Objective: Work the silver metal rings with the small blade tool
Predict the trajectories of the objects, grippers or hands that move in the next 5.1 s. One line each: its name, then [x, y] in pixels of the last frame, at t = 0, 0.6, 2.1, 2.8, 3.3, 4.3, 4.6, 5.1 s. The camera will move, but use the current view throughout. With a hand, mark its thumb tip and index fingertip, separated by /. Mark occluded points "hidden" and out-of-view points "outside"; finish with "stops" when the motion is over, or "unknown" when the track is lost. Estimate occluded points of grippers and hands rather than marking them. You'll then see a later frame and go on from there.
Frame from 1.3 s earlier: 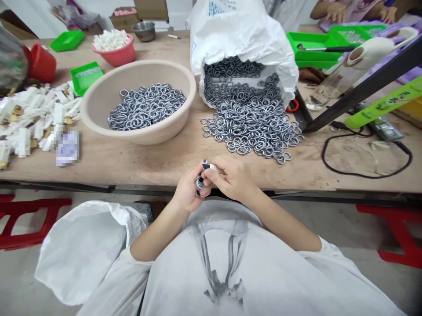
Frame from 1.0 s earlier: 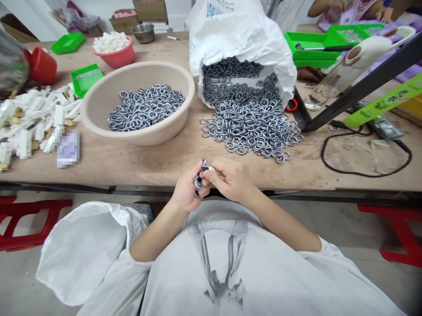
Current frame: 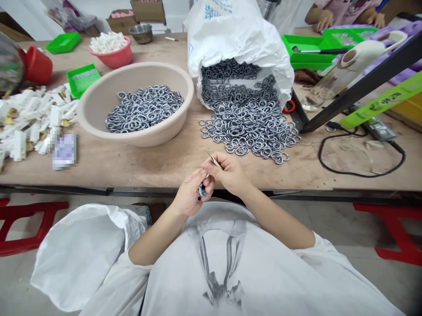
small blade tool with cream handle: [214, 161] [207, 130] [213, 142] [216, 161] [218, 168] [222, 159] [216, 163] [214, 169]
bunch of silver metal rings: hidden hidden [203, 165] [206, 175] [209, 169] [208, 167] [208, 172] [206, 172]
left hand: [211, 167]/[207, 183] [161, 101]/[159, 111] [204, 160]/[207, 166] [206, 156]/[207, 178] [214, 163]/[208, 175] [206, 152]/[209, 165] [212, 159]/[209, 170] [210, 159]/[205, 171]
right hand: [202, 166]/[205, 170] [200, 134]/[202, 137] [215, 144]/[216, 144] [205, 163]/[208, 158] [213, 171]/[220, 176] [211, 159]/[214, 164] [205, 167]/[206, 159] [212, 173]/[223, 182]

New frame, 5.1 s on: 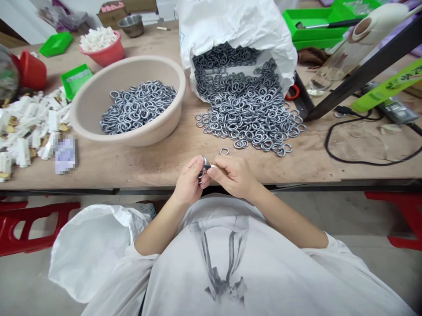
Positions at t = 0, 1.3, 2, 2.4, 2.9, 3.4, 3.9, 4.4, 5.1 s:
small blade tool with cream handle: [211, 167] [220, 153] [214, 167] [239, 142] [224, 154] [214, 165] [243, 143] [237, 147] [221, 153]
bunch of silver metal rings: [202, 170] [211, 169] [207, 173] [206, 172] [210, 164] [205, 171] [200, 170] [207, 174] [213, 178]
left hand: [206, 156]/[202, 169] [213, 160]/[214, 172] [209, 156]/[205, 174] [211, 161]/[212, 168] [214, 159]/[212, 169] [209, 156]/[205, 169] [206, 160]/[209, 155] [216, 157]/[214, 163] [218, 158]/[223, 175]
right hand: [208, 171]/[221, 179] [207, 155]/[214, 165] [208, 172]/[215, 177] [235, 145]/[240, 143] [209, 161]/[217, 165] [208, 169]/[217, 180] [240, 146]/[244, 146] [230, 150]/[230, 152] [214, 156]/[216, 160]

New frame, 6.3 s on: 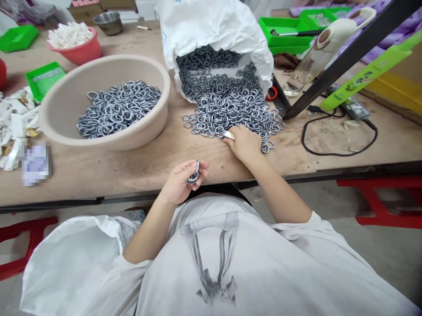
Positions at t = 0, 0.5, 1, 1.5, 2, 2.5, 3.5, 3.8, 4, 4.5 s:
small blade tool with cream handle: [228, 134] [218, 151] [217, 156] [207, 168] [221, 138] [216, 142] [206, 168] [217, 147] [233, 144] [212, 153]
bunch of silver metal rings: [194, 174] [200, 167] [199, 174] [198, 176] [189, 171] [189, 169] [197, 176] [205, 184] [195, 174] [200, 175]
left hand: [200, 164]/[204, 168] [199, 156]/[203, 165] [206, 161]/[204, 174] [204, 161]/[197, 176] [194, 163]/[195, 157] [195, 155]/[193, 160] [203, 160]/[199, 172] [210, 169]/[205, 183] [201, 166]/[199, 174] [206, 163]/[208, 170]
right hand: [225, 139]/[229, 136] [208, 153]/[211, 159] [209, 160]/[205, 160] [201, 173]/[216, 178] [220, 140]/[222, 140] [205, 144]/[206, 149] [201, 173]/[213, 177] [212, 150]/[220, 159] [228, 147]/[235, 143] [204, 159]/[206, 163]

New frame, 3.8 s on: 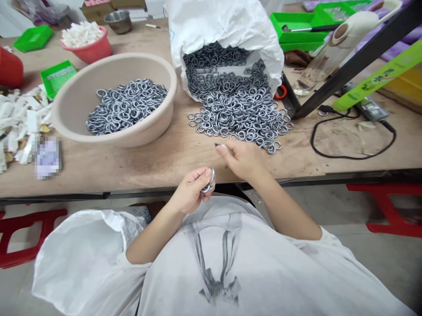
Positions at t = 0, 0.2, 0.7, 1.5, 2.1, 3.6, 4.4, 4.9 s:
small blade tool with cream handle: [222, 147] [238, 144] [217, 152] [213, 169] [234, 137] [211, 170] [235, 136] [225, 146]
bunch of silver metal rings: [208, 183] [199, 173] [204, 174] [201, 174] [191, 168] [200, 176] hidden hidden
bunch of silver metal rings: hidden hidden hidden hidden hidden hidden [225, 142] [211, 159]
left hand: [214, 169]/[208, 182] [205, 165]/[203, 173] [210, 163]/[212, 169] [210, 164]/[204, 171] [197, 160]/[195, 160] [206, 163]/[205, 174] [131, 112]/[122, 112] [217, 155]/[212, 171]
right hand: [216, 149]/[224, 159] [233, 146]/[240, 143] [208, 158]/[210, 162] [205, 174]/[221, 178] [230, 139]/[232, 139] [207, 174]/[216, 182] [229, 137]/[230, 144] [211, 146]/[216, 155]

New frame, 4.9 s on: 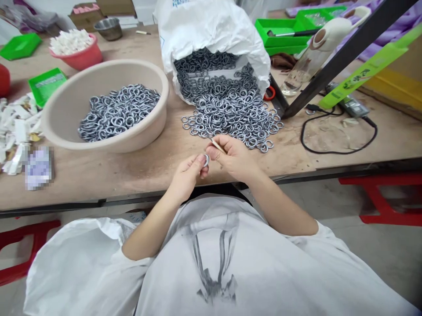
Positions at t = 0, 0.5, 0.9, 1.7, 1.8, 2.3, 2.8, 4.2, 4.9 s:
small blade tool with cream handle: [218, 147] [207, 158] [216, 132] [212, 153] [212, 156] [205, 165] [221, 138] [207, 165] [200, 127]
bunch of silver metal rings: [206, 161] [201, 164] [198, 163] [203, 160] [203, 161] [200, 161] [198, 161] [201, 165] [176, 168]
left hand: [211, 156]/[207, 172] [204, 158]/[201, 178] [200, 160]/[201, 161] unknown
right hand: [205, 148]/[211, 156] [204, 155]/[213, 165] [217, 134]/[219, 132] [203, 155]/[204, 157] [203, 157]/[204, 156] [200, 170]/[208, 172] [219, 142]/[222, 140] [202, 167]/[215, 175] [198, 130]/[200, 127]

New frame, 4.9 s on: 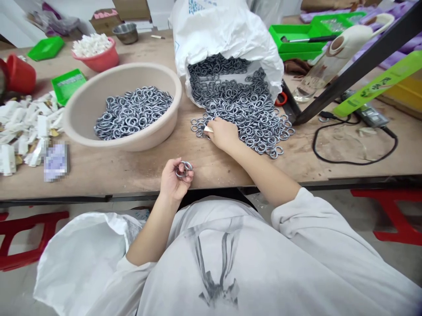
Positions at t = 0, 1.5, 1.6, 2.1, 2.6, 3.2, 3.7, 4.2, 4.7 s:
small blade tool with cream handle: [208, 129] [223, 158] [221, 159] [213, 167] [202, 159] [199, 155] [206, 128] [211, 157] [210, 146]
bunch of silver metal rings: [183, 169] [212, 160] [210, 161] [204, 168] [191, 170] [188, 175] [178, 169] [196, 168] [204, 183]
left hand: [184, 157]/[179, 169] [211, 161]/[211, 171] [210, 160]/[211, 169] [208, 161]/[203, 173] [198, 162]/[193, 175] [193, 163]/[194, 171] [177, 153]/[185, 158] [200, 155]/[199, 169] [207, 169]/[204, 185]
right hand: [207, 132]/[208, 130] [210, 162]/[213, 164] [207, 164]/[212, 164] [208, 173]/[222, 178] [196, 159]/[210, 166] [185, 154]/[195, 160] [198, 133]/[204, 136] [203, 159]/[212, 168] [205, 146]/[216, 159]

